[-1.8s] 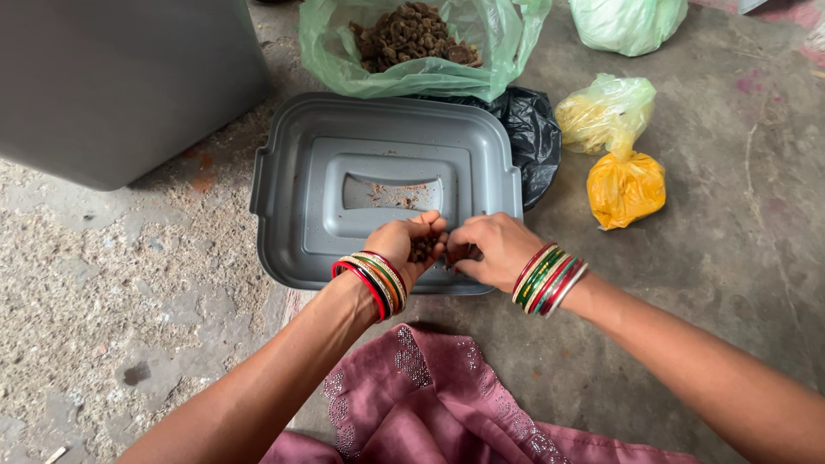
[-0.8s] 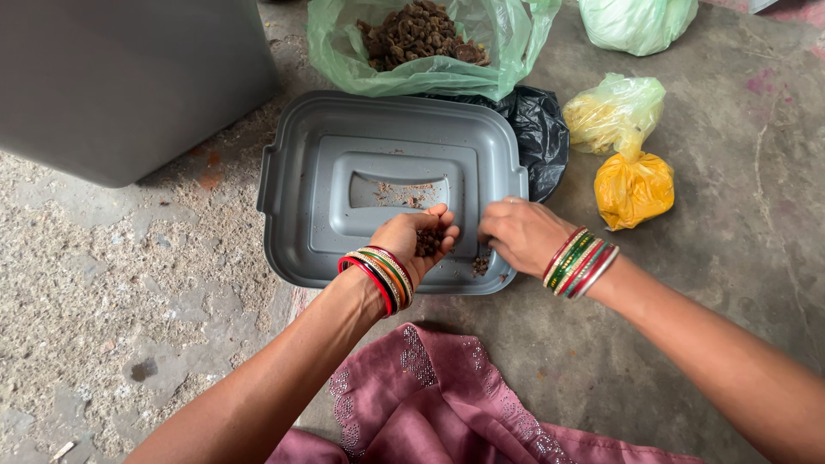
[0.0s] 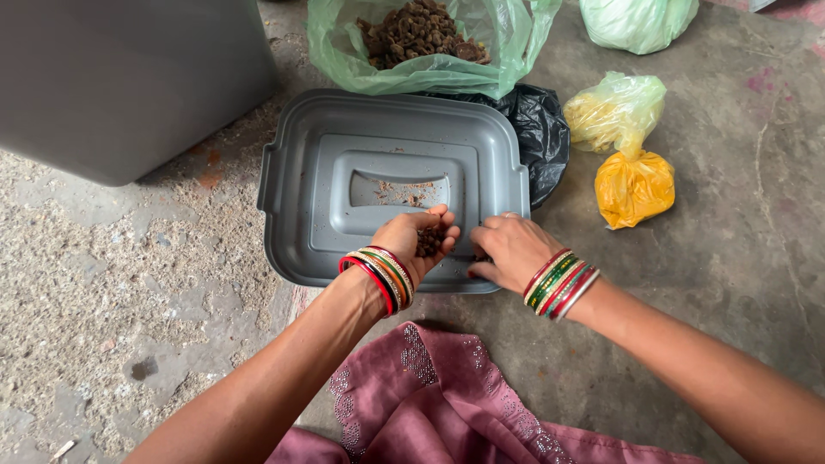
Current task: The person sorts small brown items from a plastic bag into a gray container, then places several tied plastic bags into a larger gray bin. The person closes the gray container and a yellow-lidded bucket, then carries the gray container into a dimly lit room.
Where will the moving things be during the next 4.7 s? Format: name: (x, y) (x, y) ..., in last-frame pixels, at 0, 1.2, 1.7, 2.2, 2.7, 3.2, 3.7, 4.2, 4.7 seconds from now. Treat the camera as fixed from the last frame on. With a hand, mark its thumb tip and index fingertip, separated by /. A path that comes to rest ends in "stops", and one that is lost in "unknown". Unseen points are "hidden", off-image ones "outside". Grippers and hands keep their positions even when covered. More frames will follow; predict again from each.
green bag of brown pieces: (427, 43) (427, 43) (427, 43) (427, 43) (427, 43) (427, 43) (427, 43) (427, 43) (442, 85)
handful of small brown pieces: (429, 240) (452, 250) (439, 244) (438, 250) (440, 249) (435, 211) (420, 134) (401, 34) hidden
left hand: (435, 210)/(446, 210) (452, 221)/(471, 227) (439, 218)/(458, 213) (440, 223)/(458, 219) (442, 217)/(462, 219) (438, 180)/(453, 174) outside outside (418, 17)/(425, 19)
right hand: (475, 270)/(485, 249) (475, 229)/(464, 220) (484, 264)/(477, 256) (491, 276)/(487, 273) (475, 234)/(476, 224) (479, 194)/(481, 184) (502, 124)/(501, 111) (461, 29)/(459, 23) (478, 34)/(467, 24)

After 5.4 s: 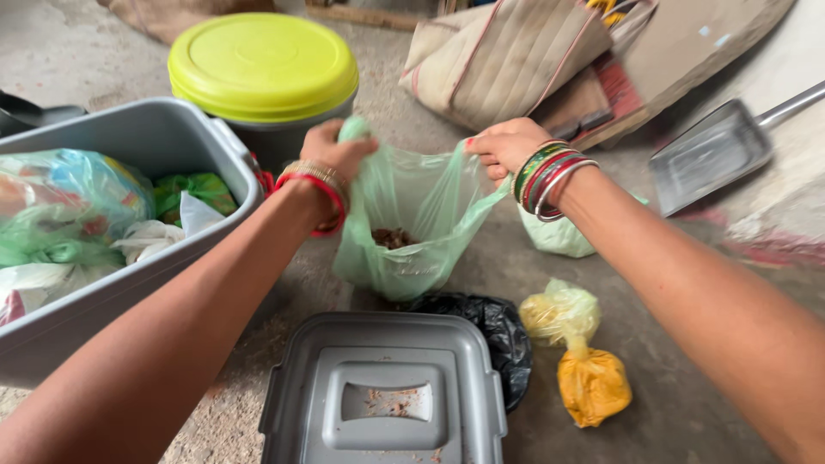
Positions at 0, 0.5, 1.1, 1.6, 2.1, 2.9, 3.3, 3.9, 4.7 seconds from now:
green bag of brown pieces: (406, 232) (399, 217) (454, 222) (464, 224) (476, 45) (429, 174) (384, 248) (287, 197) (188, 66)
left hand: (372, 143)/(364, 137) (427, 42)/(439, 3) (395, 17)/outside (479, 181)/(480, 174) (416, 25)/(417, 43) (454, 145)/(452, 131) (417, 208)/(359, 205) (238, 59)/(265, 83) (229, 4)/outside
right hand: (460, 149)/(471, 157) (481, 58)/(480, 9) outside outside (436, 177)/(439, 177) (472, 96)/(467, 82) (447, 163)/(403, 144) (280, 79)/(263, 61) (224, 56)/(215, 14)

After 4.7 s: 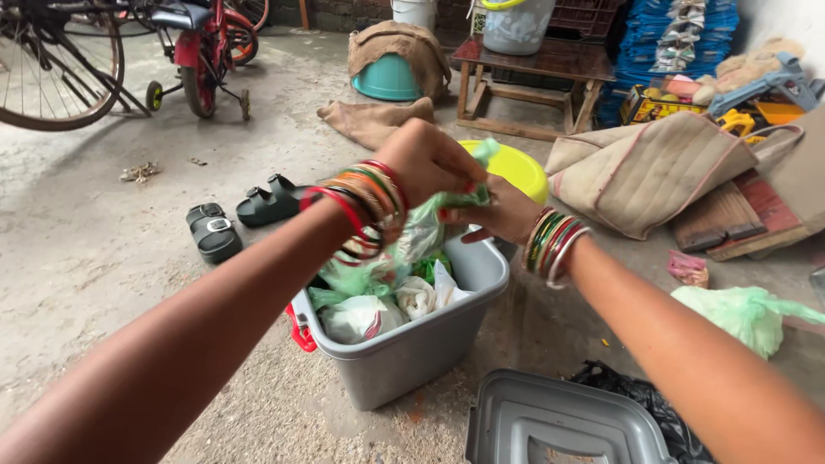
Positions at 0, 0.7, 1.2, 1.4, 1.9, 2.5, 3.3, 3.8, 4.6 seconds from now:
green bag of brown pieces: (428, 226) (428, 275) (460, 275) stops
clear bag of yellow pasta: outside outside outside outside outside (695, 424) (651, 400) (630, 405) (610, 290)
left hand: (465, 183)/(478, 170) (411, 305)/(396, 247) (496, 324)/(484, 255) (612, 439)/(611, 373) outside/(643, 442) (605, 395)/(608, 385) (622, 369)/(610, 390) (598, 405)/(595, 393) (529, 263)/(504, 218)
right hand: (447, 215)/(443, 182) (438, 308)/(420, 254) (508, 349)/(478, 272) (629, 449)/(600, 393) outside/(714, 450) (654, 366)/(636, 362) (634, 378)/(626, 398) (631, 377)/(609, 370) (598, 249)/(584, 236)

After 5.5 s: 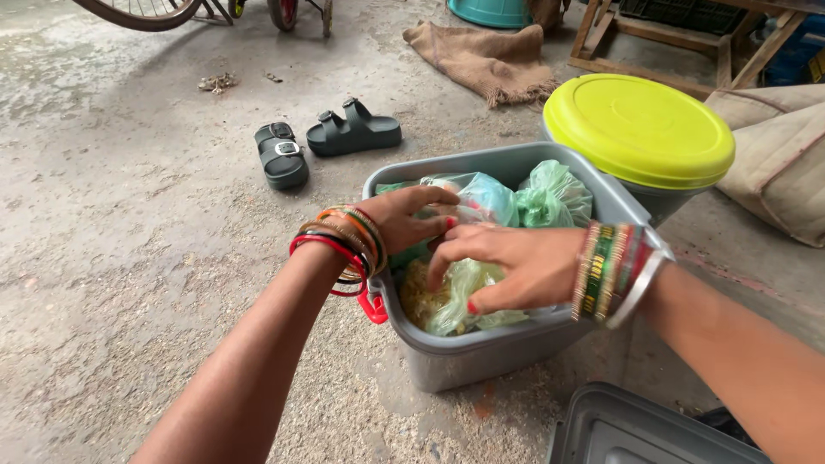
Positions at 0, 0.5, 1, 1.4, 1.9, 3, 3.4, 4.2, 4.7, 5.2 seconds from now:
clear bag of yellow pasta: (458, 296) (776, 293) stops
left hand: (450, 227)/(455, 201) (472, 241)/(454, 185) unknown
right hand: (480, 308)/(444, 295) (492, 284)/(484, 276) (644, 261)/(621, 245) outside outside outside outside (795, 161)/(769, 167) (708, 247)/(700, 219) (783, 381)/(760, 348)

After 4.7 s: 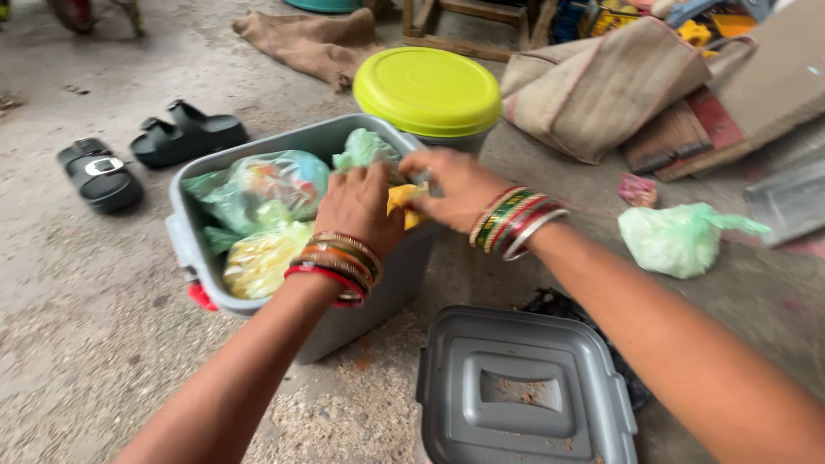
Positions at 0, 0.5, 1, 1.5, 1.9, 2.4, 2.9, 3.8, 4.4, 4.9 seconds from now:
gray plastic bin lid: (521, 392) (521, 392) (503, 379) (551, 235) (631, 241) (602, 215) (580, 187) (534, 240) (513, 240) (557, 219)
black plastic bag: (574, 316) (574, 316) (651, 382) (659, 367) (659, 367) (659, 367) (659, 367) (659, 367) (597, 234) (453, 248)
left hand: (402, 207)/(383, 160) (472, 285)/(478, 261) (433, 287)/(438, 285) (419, 170)/(423, 159) (392, 218)/(396, 194) (398, 215)/(403, 179) (400, 204)/(404, 176) (427, 200)/(409, 197) (416, 196)/(397, 212) (406, 170)/(391, 203)
right hand: (413, 199)/(406, 174) (524, 291)/(507, 269) (577, 302)/(570, 297) (571, 206)/(579, 200) (544, 214)/(517, 198) (551, 217)/(524, 197) (587, 173)/(586, 146) (585, 206)/(604, 191) (596, 227)/(581, 202) (442, 275)/(429, 244)

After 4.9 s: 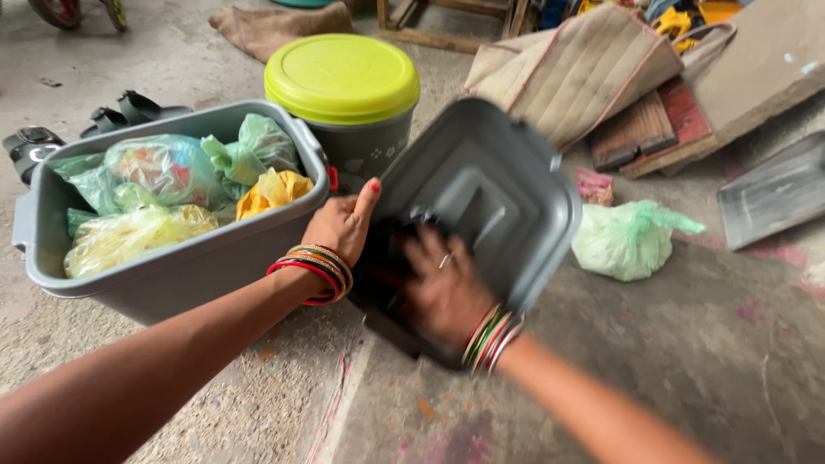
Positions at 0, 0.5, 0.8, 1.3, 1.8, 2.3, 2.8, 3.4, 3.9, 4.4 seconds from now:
gray plastic bin lid: (467, 229) (504, 197) (466, 240) (466, 243) (477, 232) (488, 215) (519, 174) (559, 207) (561, 262) (499, 247)
black plastic bag: (397, 258) (405, 280) (523, 237) (485, 237) (494, 206) (444, 318) (552, 219) (637, 263) (650, 307) (626, 287)
left hand: (379, 180)/(369, 213) (394, 166)/(385, 195) (416, 186)/(401, 205) (405, 190)/(398, 204) (423, 199)/(414, 199) (428, 182)/(416, 184) (422, 169)/(420, 153) (459, 211)/(507, 178) (453, 256)/(502, 235) (421, 169)/(414, 188)
right hand: (413, 288)/(401, 255) (435, 303)/(422, 288) (556, 245)/(542, 242) (500, 267)/(492, 254) (509, 222)/(507, 199) (486, 319)/(480, 314) (505, 241)/(538, 233) (677, 245)/(660, 240) (647, 265)/(645, 262) (611, 270)/(603, 275)

